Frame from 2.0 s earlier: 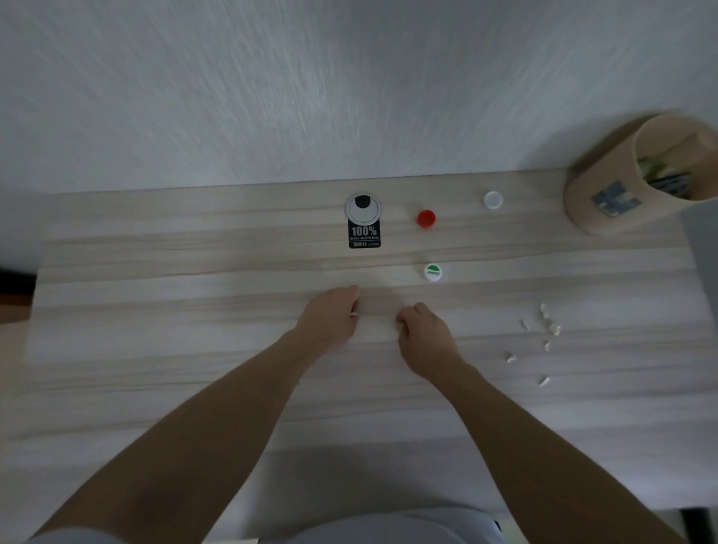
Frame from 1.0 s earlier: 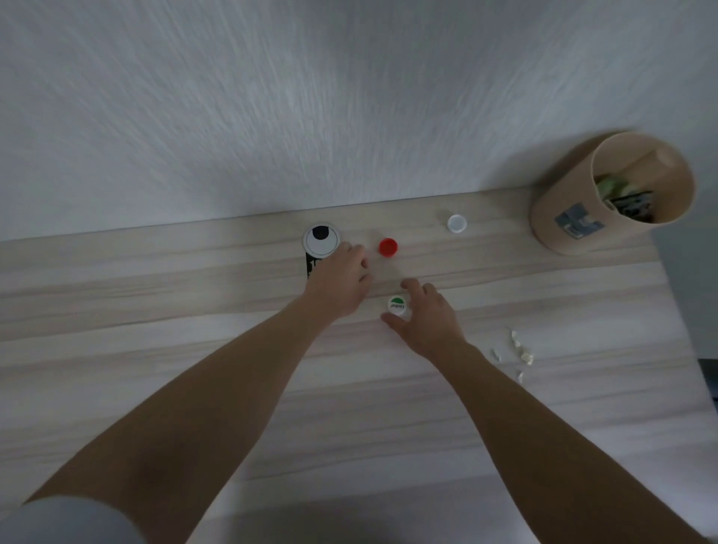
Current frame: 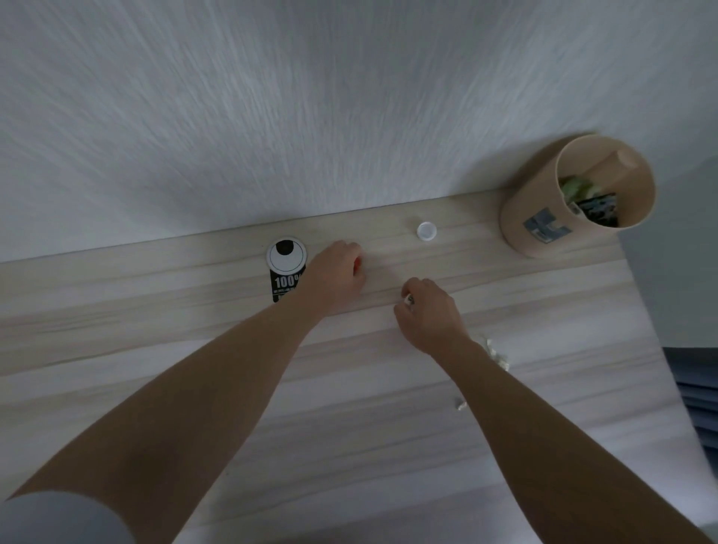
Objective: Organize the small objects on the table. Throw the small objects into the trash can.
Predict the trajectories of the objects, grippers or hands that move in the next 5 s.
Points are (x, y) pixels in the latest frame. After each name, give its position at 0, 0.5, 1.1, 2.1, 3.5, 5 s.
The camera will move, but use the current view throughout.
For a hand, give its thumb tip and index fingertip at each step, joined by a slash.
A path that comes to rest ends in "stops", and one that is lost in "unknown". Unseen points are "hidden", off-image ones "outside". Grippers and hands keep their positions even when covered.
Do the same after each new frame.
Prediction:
plain white bottle cap: (426, 231) (426, 231) (423, 235) (466, 302) (531, 426) (533, 395)
bunch of small white scraps: (497, 357) hidden hidden hidden (500, 363) (490, 340)
left hand: (357, 267)/(354, 271) (356, 246)/(366, 239) (354, 241)/(360, 236) (369, 296)/(379, 287) (512, 376)/(504, 344) (497, 342)/(489, 344)
right hand: (403, 304)/(406, 299) (436, 260)/(434, 237) (409, 242)/(422, 226) (460, 306)/(463, 298) (509, 419)/(525, 407) (526, 392)/(525, 395)

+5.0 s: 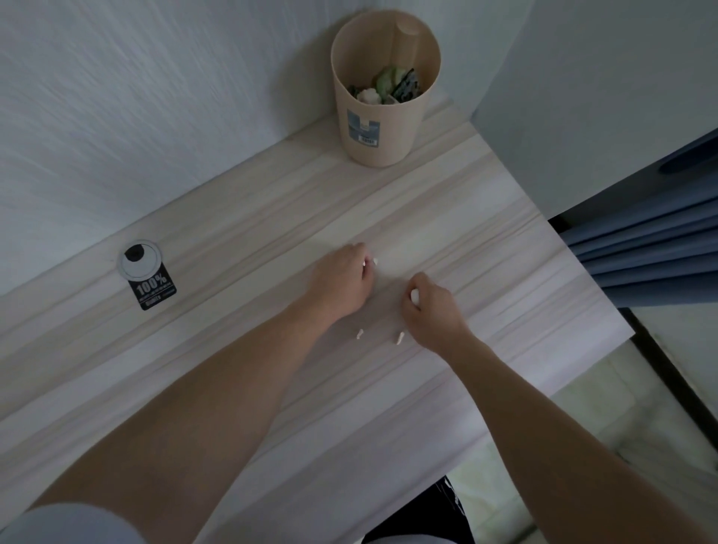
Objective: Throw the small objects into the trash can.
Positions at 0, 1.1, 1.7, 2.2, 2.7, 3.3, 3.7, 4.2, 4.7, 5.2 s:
plain white bottle cap: (415, 296) (413, 337) (415, 311) (411, 310) (393, 316) (371, 337) (381, 324) (407, 299) (544, 325) (654, 110)
bunch of small white scraps: (369, 262) (355, 272) (364, 259) (376, 261) (348, 269) (315, 313) (306, 316) (292, 318) hidden hidden
left hand: (369, 261)/(365, 266) (355, 276)/(354, 279) (368, 259)/(368, 258) (376, 259)/(376, 257) (347, 268)/(344, 269) (313, 314)/(310, 314) (303, 316)/(302, 316) (290, 317)/(292, 323) (336, 326)/(333, 338) (421, 109)/(424, 130)
right hand: (410, 297)/(410, 299) (397, 331)/(407, 339) (404, 304)/(401, 301) (398, 303)/(399, 305) (374, 319)/(381, 308) (353, 337)/(359, 334) (371, 322)/(375, 324) (394, 297)/(399, 300) (533, 320)/(535, 326) (641, 117)/(639, 123)

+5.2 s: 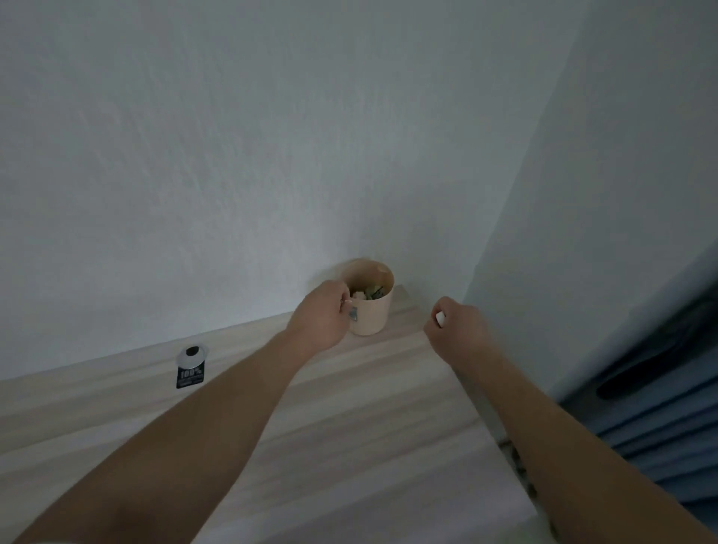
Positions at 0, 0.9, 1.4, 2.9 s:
plain white bottle cap: (440, 319) (445, 278) (445, 281) hidden
left hand: (345, 299)/(344, 307) (379, 260)/(376, 257) (372, 264)/(364, 242) (297, 275)/(293, 260)
right hand: (434, 320)/(436, 323) (438, 281)/(443, 282) (439, 284)/(443, 285) (359, 272)/(361, 250)

